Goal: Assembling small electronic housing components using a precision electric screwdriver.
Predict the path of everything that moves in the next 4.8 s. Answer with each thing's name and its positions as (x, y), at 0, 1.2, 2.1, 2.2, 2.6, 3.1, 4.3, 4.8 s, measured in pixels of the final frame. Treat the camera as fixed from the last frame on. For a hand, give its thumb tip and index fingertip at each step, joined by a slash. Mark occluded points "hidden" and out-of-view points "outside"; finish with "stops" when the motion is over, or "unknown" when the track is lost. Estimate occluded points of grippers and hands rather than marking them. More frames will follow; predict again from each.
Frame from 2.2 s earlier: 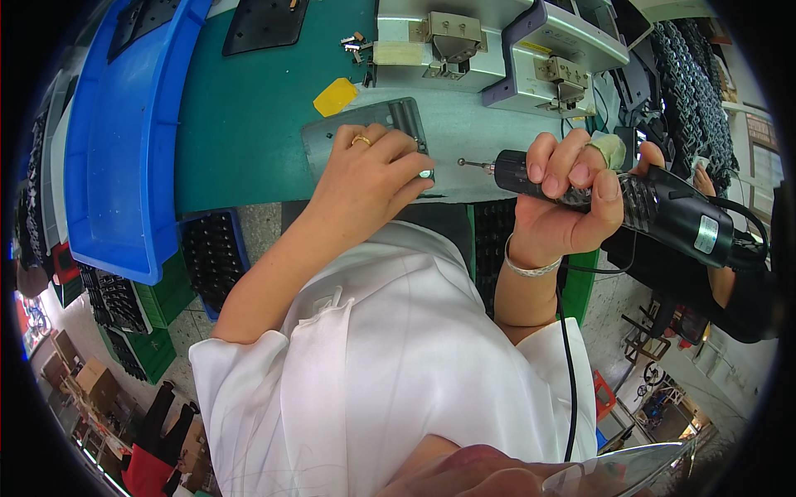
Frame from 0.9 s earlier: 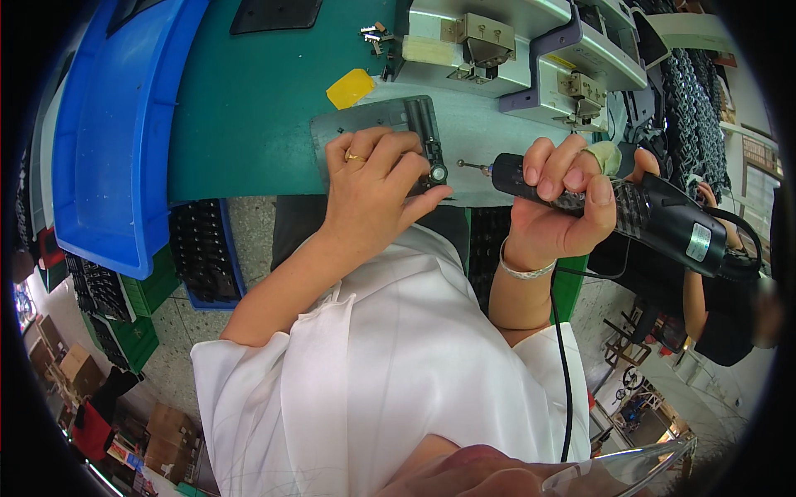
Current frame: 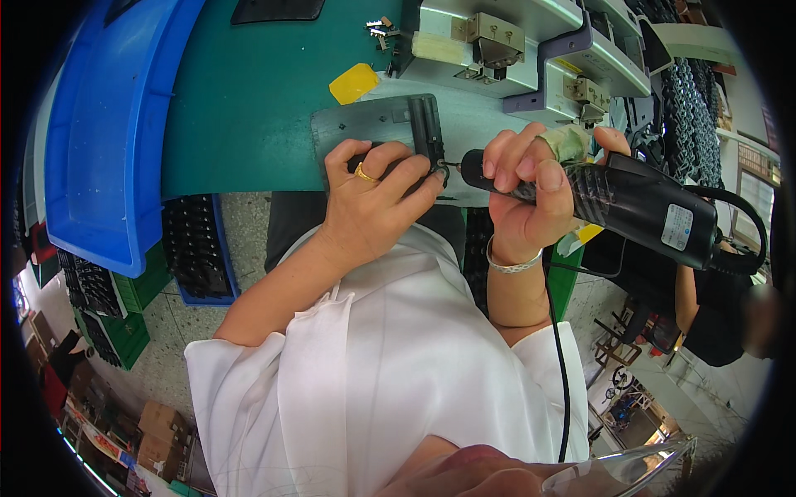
black electric screwdriver: (597, 195) (609, 207) (632, 239) (632, 241) (630, 246) (623, 249) (633, 236) (634, 234)
left hand: (422, 192)/(435, 183) (434, 170)/(437, 162) (446, 155)/(453, 148) (445, 156)/(454, 150) (444, 159)/(453, 151) (442, 161)/(449, 154) (452, 172)/(456, 155) (447, 177)/(453, 160)
right hand: (548, 161)/(606, 121) (574, 171)/(619, 143) (603, 213)/(677, 178) (604, 216)/(678, 179) (590, 215)/(670, 183) (591, 223)/(671, 191) (622, 218)/(665, 178) (626, 216)/(668, 175)

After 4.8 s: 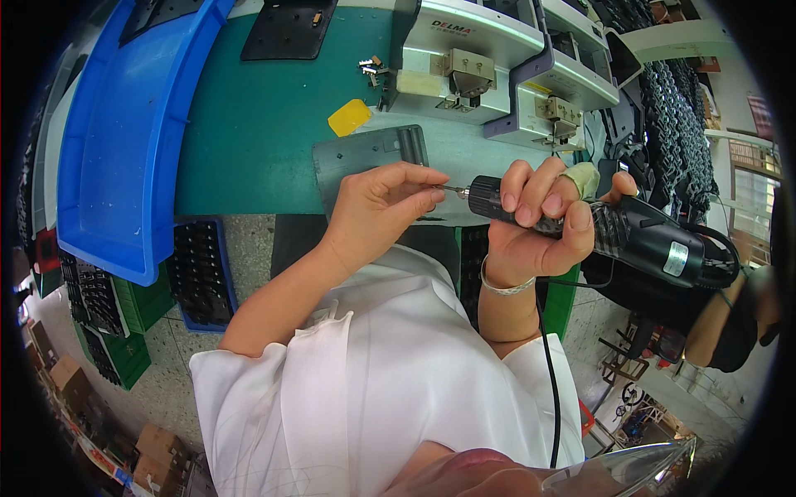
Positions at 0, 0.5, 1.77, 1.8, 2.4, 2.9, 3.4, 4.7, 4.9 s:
black electric screwdriver: (602, 229) (601, 233) (573, 200) (572, 200) (549, 189) (526, 182) (632, 163) (616, 119) (609, 108)
left hand: (432, 198)/(437, 183) (429, 196)/(443, 162) (421, 208)/(424, 201) (422, 209)/(423, 202) (418, 213)/(424, 203) (408, 216)/(424, 199) stops
right hand: (588, 211)/(631, 169) (582, 216)/(626, 175) (530, 167)/(584, 134) (528, 167)/(582, 133) (488, 158)/(543, 127) (445, 154)/(482, 141) (605, 109)/(649, 96) (555, 65)/(611, 50) (543, 59)/(595, 43)

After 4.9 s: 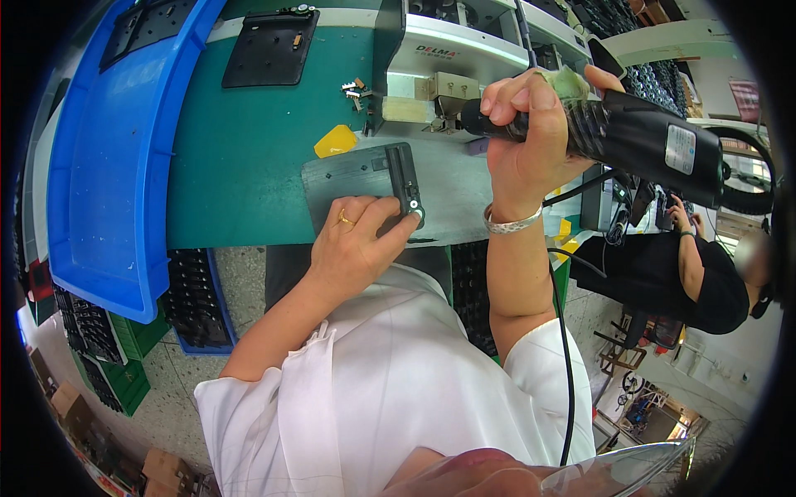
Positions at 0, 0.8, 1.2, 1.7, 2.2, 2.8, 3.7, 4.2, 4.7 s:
black electric screwdriver: (597, 130) (553, 225) (541, 227) (522, 250) (563, 251) (647, 200) (647, 191) (614, 215) (504, 227)
left hand: (395, 236)/(410, 219) (386, 225)/(416, 215) (382, 226)/(415, 216) (384, 228)/(414, 217) (398, 233)/(417, 212) (387, 231)/(405, 213) (387, 232)/(406, 214) (362, 243)/(367, 219) (367, 235)/(368, 226)
right hand: (531, 84)/(583, 63) (502, 201)/(545, 160) (478, 201)/(527, 156) (453, 214)/(504, 204) (510, 222)/(567, 184) (622, 156)/(659, 153) (619, 151)/(654, 141) (607, 199)/(636, 160) (436, 218)/(488, 158)

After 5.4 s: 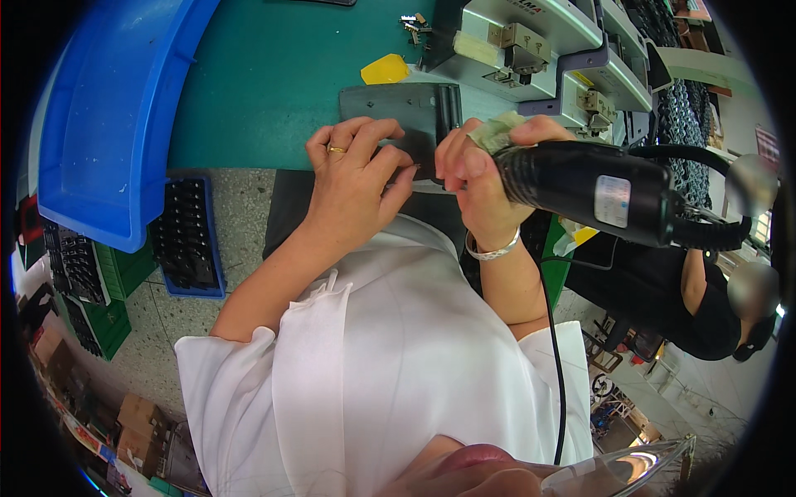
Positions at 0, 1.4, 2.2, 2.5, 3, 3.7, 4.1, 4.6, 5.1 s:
black electric screwdriver: (541, 176) (681, 205) (689, 181) (627, 208) (543, 201) (538, 195) (528, 186) (517, 166) (578, 220)
left hand: (402, 178)/(400, 167) (393, 186)/(397, 174) (396, 194)/(402, 172) (406, 191)/(411, 167) (409, 189)/(413, 170) (410, 190)/(414, 171) (409, 195)/(419, 155) (389, 187)/(394, 121) (381, 197)/(383, 126)
right hand: (462, 149)/(511, 127) (664, 158)/(696, 166) (667, 138)/(693, 132) (611, 187)/(650, 145) (467, 173)/(545, 125) (475, 166)/(515, 138) (453, 154)/(510, 141) (439, 138)/(496, 108) (516, 181)/(584, 157)

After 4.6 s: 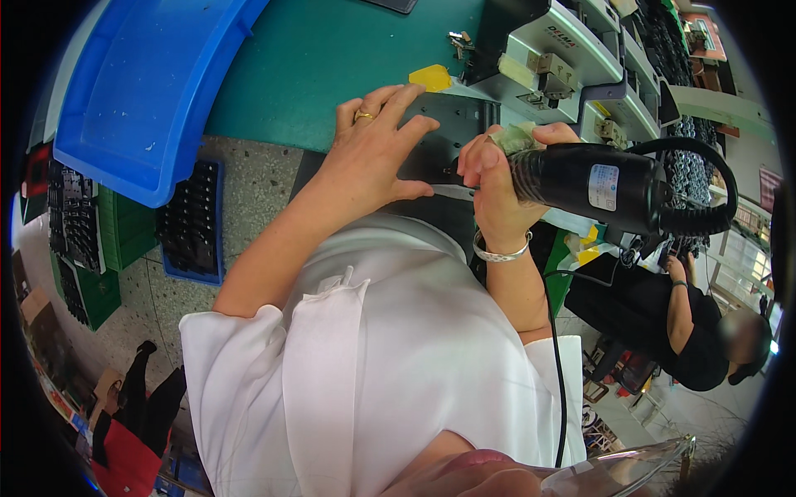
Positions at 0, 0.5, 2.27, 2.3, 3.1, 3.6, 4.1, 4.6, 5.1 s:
black electric screwdriver: (545, 175) (593, 227) (617, 206) (615, 206) (665, 224) (667, 152) (670, 136) (675, 147) (641, 220)
black plastic housing plate: (448, 135) (433, 144) outside stops
black plastic housing plate: hidden hidden outside outside outside (327, 67) (431, 154) (442, 141) (436, 141)
right hand: (481, 143)/(532, 124) (544, 188)/(601, 173) (591, 201)/(587, 196) (589, 197)/(576, 199) (661, 207)/(685, 193) (637, 104)/(668, 98) (622, 81)/(658, 75) (639, 104)/(667, 82) (622, 188)/(653, 168)

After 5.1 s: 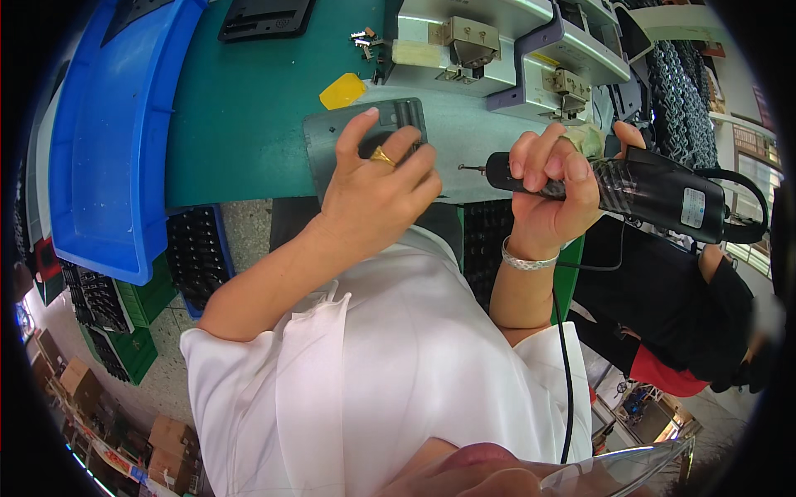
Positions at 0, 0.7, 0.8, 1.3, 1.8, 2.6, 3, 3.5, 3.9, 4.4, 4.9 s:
black electric screwdriver: (616, 185) (580, 164) (577, 161) (561, 144) (605, 173) (593, 214) (588, 213) (568, 217) (574, 205) (571, 209) (553, 212)
left hand: (418, 188)/(423, 185) (400, 197)/(422, 179) (400, 194)/(421, 180) (390, 190)/(419, 182) (418, 187)/(423, 162) (427, 197)/(425, 184) (424, 200)/(426, 182) (422, 204)/(432, 186) (424, 201)/(430, 184) (426, 199)/(422, 186) (427, 198)/(422, 185)
right hand: (577, 152)/(621, 113) (520, 127)/(570, 89) (517, 127)/(566, 89) (495, 113)/(545, 74) (569, 144)/(617, 94) (561, 222)/(610, 135) (557, 226)/(594, 134) (498, 223)/(558, 137) (521, 202)/(522, 173) (509, 207)/(562, 126) (482, 209)/(551, 124)

